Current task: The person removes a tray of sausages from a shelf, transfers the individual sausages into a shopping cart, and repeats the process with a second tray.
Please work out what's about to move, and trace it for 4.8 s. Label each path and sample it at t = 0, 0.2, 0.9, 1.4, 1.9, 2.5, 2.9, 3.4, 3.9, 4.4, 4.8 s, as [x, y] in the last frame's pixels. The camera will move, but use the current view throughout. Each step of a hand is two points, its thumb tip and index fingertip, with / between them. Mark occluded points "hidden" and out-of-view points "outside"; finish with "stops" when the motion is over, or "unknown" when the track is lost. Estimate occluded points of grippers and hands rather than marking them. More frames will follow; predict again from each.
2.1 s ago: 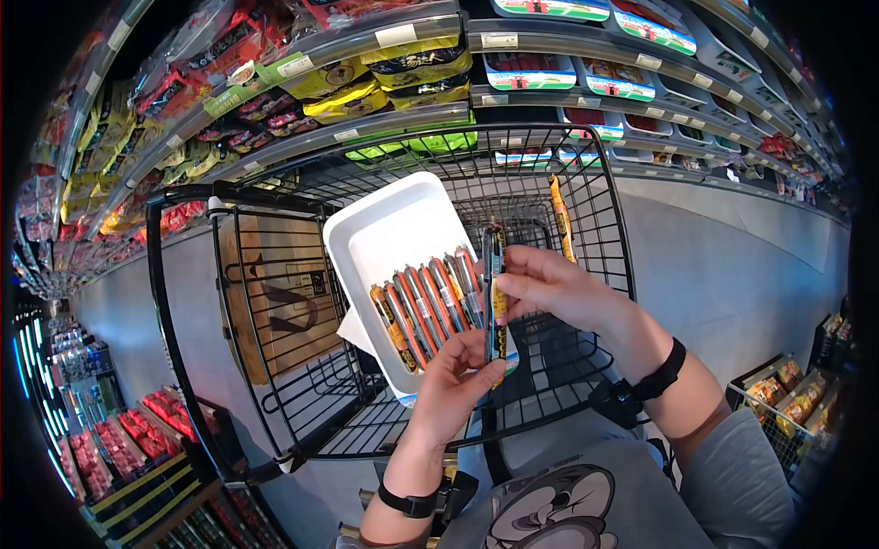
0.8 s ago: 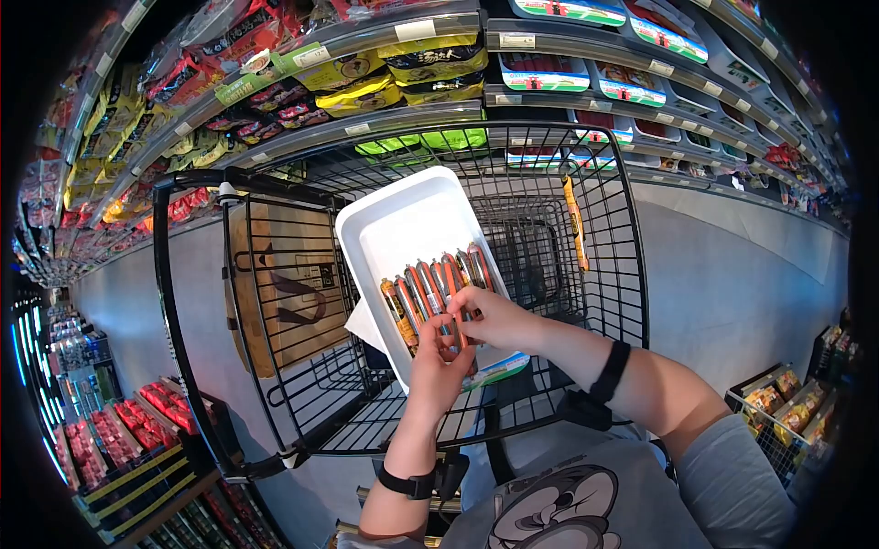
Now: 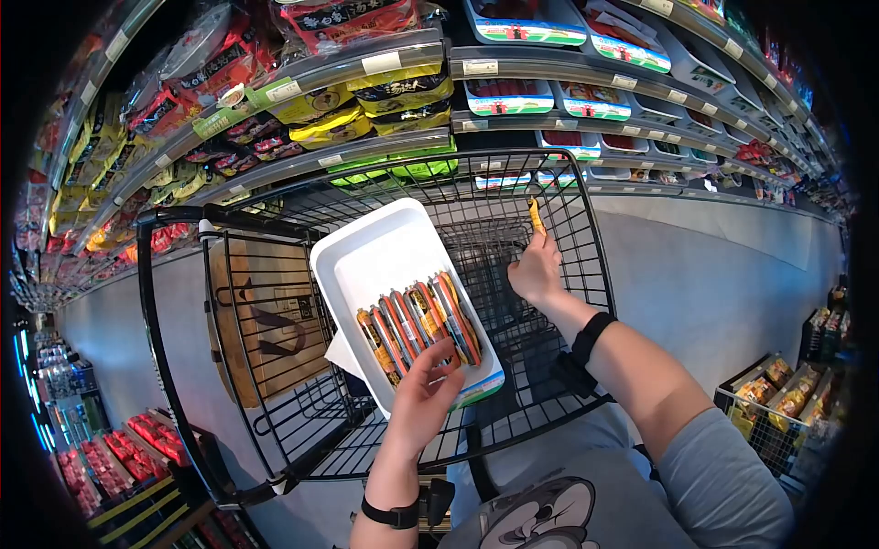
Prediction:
thin orange-and-black sausage: [537, 226] [522, 230] [457, 300] [472, 323] [469, 330] [458, 345] [452, 356] [425, 345] [408, 334] [415, 334] [418, 331]
left hand: [463, 374]/[452, 342] [466, 373]/[458, 344] [473, 366]/[454, 343] [465, 380]/[444, 357] [465, 382]/[444, 361] [490, 391]/[472, 369] [488, 395]/[469, 373] [430, 389]/[417, 371] [409, 389]/[394, 372] [390, 385]/[359, 371] [388, 392]/[374, 380]
right hand: [518, 261]/[538, 235] [521, 259]/[534, 237] [454, 336]/[452, 311] [494, 292]/[474, 284] [492, 293]/[471, 288] [456, 316]/[442, 322] [444, 331]/[434, 338] [427, 354]/[433, 316] [423, 344]/[430, 309] [468, 325]/[479, 301] [480, 324]/[478, 315]

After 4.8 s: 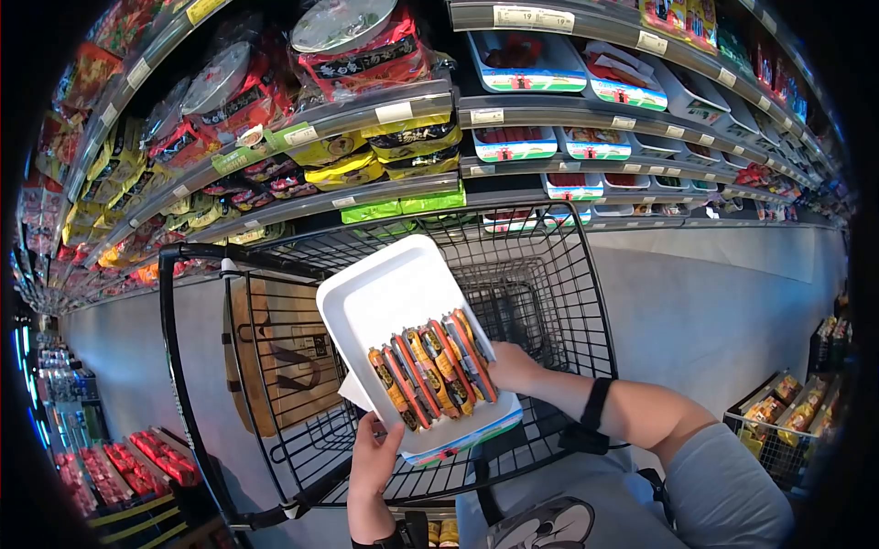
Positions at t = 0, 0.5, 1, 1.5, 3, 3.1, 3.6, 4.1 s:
white tray of thin orange-and-black sausages: [415, 343] [487, 259] [724, 244] [702, 266] [529, 242] [536, 241] [546, 242] [533, 215]
thin orange-and-black sausage: [430, 372] [525, 331] [729, 290] [705, 294] [535, 250] [541, 248] [561, 256] [536, 222]
left hand: [401, 427]/[387, 416] [460, 418]/[431, 398] [706, 356]/[702, 307] [697, 335]/[682, 301] [600, 304]/[590, 303] [599, 305]/[589, 304] [584, 293]/[564, 291] [568, 279]/[546, 281]
right hand: [487, 365]/[485, 357] [626, 328]/[612, 310] [764, 294]/[755, 288] [733, 324]/[720, 317] [587, 252]/[575, 249] [592, 250]/[581, 246] [602, 253]/[591, 251] [574, 235]/[565, 233]

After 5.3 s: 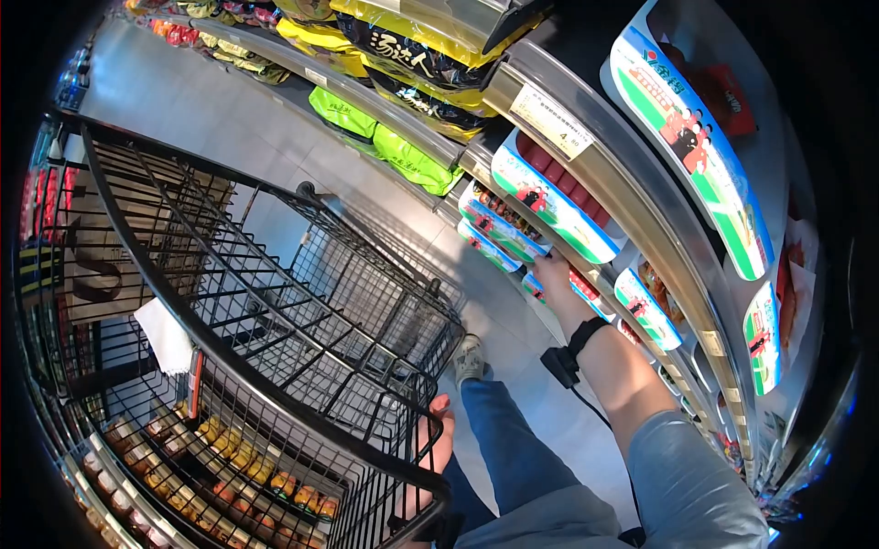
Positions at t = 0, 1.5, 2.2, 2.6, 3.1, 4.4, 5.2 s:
thin orange-and-black sausage: [195, 386] [195, 386] [195, 386] [143, 336] [138, 381] [506, 301] hidden
left hand: [450, 415]/[445, 400] [195, 521]/[151, 506] [156, 510]/[123, 485] [137, 504]/[136, 491] [132, 489]/[128, 470] [493, 369]/[493, 342] [494, 353]/[492, 333]
right hand: [534, 256]/[540, 253] [226, 482]/[211, 462] [90, 471]/[71, 433] [126, 331]/[124, 319] [115, 423]/[124, 416] [498, 342]/[495, 338] [532, 224]/[533, 226]

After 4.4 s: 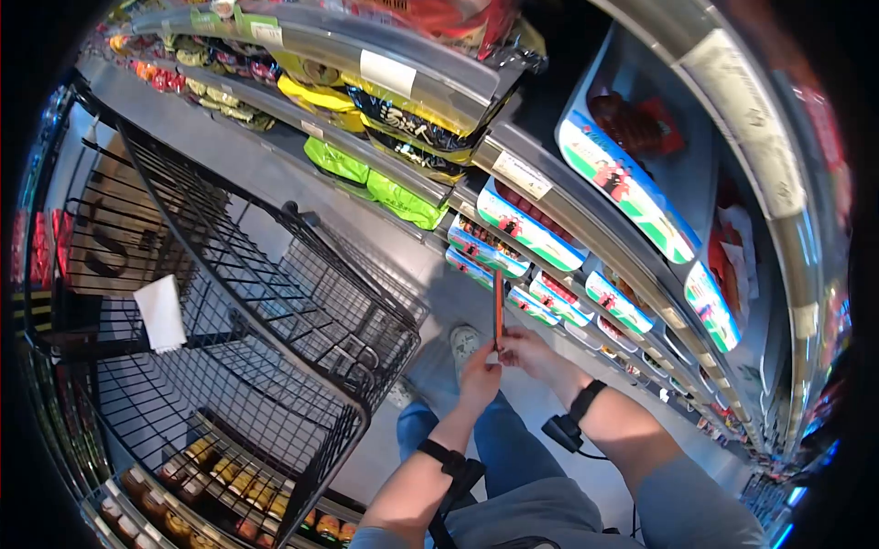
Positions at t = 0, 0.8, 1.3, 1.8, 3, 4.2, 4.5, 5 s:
white tray of thick red sausages: [474, 269] [474, 269] [474, 269] [473, 268] [472, 283] [491, 370] [542, 409] [363, 486]
thick red sausage: hidden hidden hidden hidden hidden [463, 352] [498, 388] [294, 476]
thick red sausage with two barcodes: hidden hidden hidden hidden hidden [479, 383] [519, 429] [391, 547]
thick red sausage with yellow lettering: hidden hidden hidden hidden hidden [492, 373] [542, 415] [429, 537]
left hand: [497, 363]/[493, 342] [494, 353]/[490, 338] [476, 370]/[473, 361] [464, 388]/[461, 380] [459, 393]/[459, 384] [459, 415]/[438, 391] [486, 484]/[482, 438] outside
right hand: [498, 341]/[495, 339] [511, 245]/[512, 246] [499, 297]/[498, 295] [499, 283]/[500, 280] [492, 303]/[486, 302] [529, 428]/[521, 413] [572, 479]/[564, 459] outside/[530, 532]

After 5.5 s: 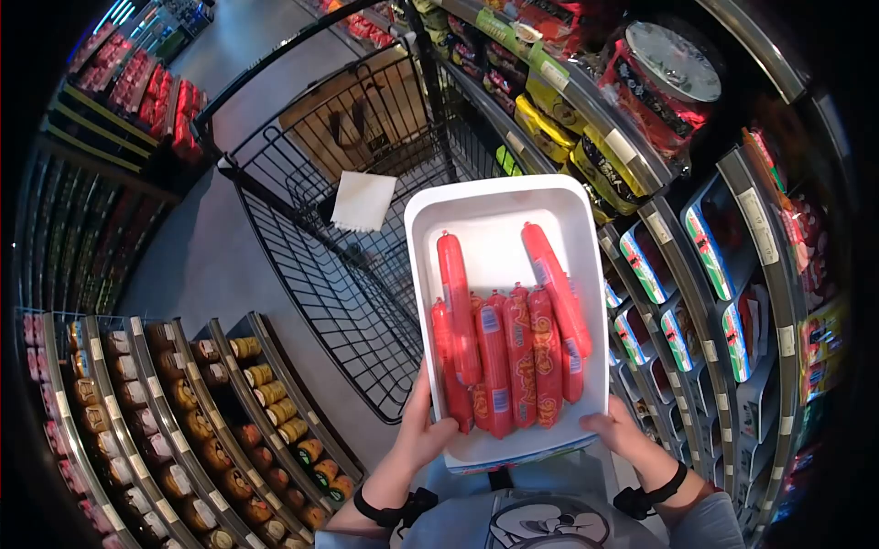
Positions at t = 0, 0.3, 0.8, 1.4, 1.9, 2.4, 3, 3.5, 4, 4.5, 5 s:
white tray of thick red sausages: [508, 320] [507, 319] [506, 322] [499, 321] [479, 326] [474, 330] [478, 327] [500, 321] stops
thick red sausage: [459, 309] [459, 307] [458, 308] [446, 309] [451, 358] [448, 363] [448, 364] [459, 357] stops
thick red sausage with two barcodes: [494, 368] [494, 366] [493, 368] [482, 366] [473, 365] [470, 379] [476, 375] [487, 365] stops
thick red sausage with yellow lettering: [521, 360] [520, 357] [520, 358] [506, 353] [493, 348] [488, 383] [492, 381] [510, 366] [515, 362] stops
left hand: [453, 421]/[436, 355] [451, 421]/[436, 345] [454, 423]/[444, 339] [446, 419]/[430, 341] [444, 417]/[421, 341] [446, 418]/[419, 341] [443, 416]/[420, 338] [447, 417]/[441, 333] stops
right hand: [585, 424]/[575, 398] [588, 421]/[577, 401] [558, 408]/[544, 359] [470, 380]/[448, 343] [492, 444]/[469, 424] [455, 313]/[450, 279] [452, 310]/[454, 288] [486, 314]/[487, 301] [490, 312]/[491, 297] [520, 314]/[518, 294] [530, 304]/[516, 300]

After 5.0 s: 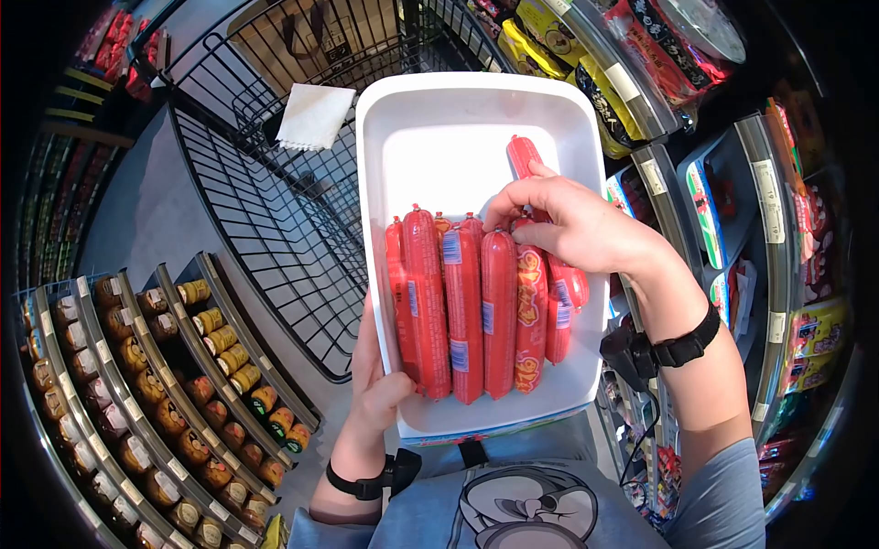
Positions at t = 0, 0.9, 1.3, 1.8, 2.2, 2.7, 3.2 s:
right hand: [520, 237]/[501, 231] [539, 221]/[517, 202] [510, 249]/[504, 221] [511, 254]/[500, 227] [511, 256]/[494, 228] stops

